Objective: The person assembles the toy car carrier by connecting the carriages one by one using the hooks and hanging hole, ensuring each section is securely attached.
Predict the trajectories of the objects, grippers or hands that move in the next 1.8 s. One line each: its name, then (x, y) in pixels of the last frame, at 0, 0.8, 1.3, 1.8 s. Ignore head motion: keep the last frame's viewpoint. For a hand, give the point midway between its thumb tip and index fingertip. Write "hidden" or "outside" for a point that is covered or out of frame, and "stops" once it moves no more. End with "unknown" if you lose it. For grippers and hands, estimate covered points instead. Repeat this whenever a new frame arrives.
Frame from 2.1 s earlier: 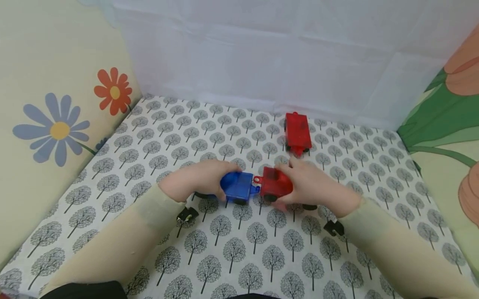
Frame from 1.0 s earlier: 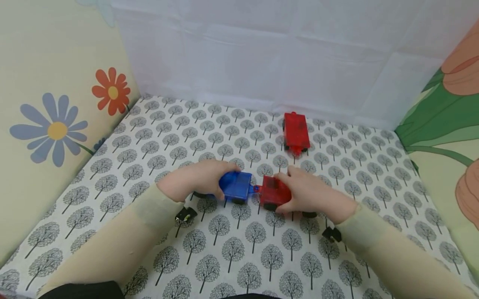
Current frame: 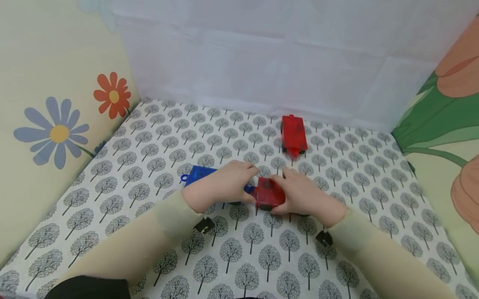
left hand: (242, 185) (256, 196) stops
right hand: (254, 195) (256, 196) (278, 137) (278, 130)

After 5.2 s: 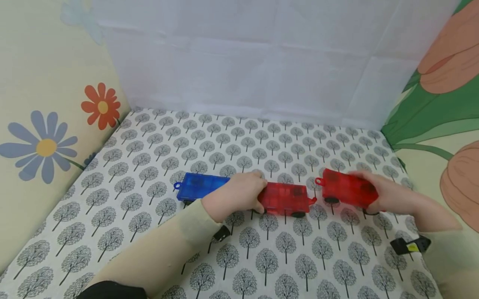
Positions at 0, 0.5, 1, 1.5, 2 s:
red toy carriage: (350, 189) (350, 196) (346, 201) (344, 203) (343, 203)
right hand: (339, 191) (338, 198) (335, 202) stops

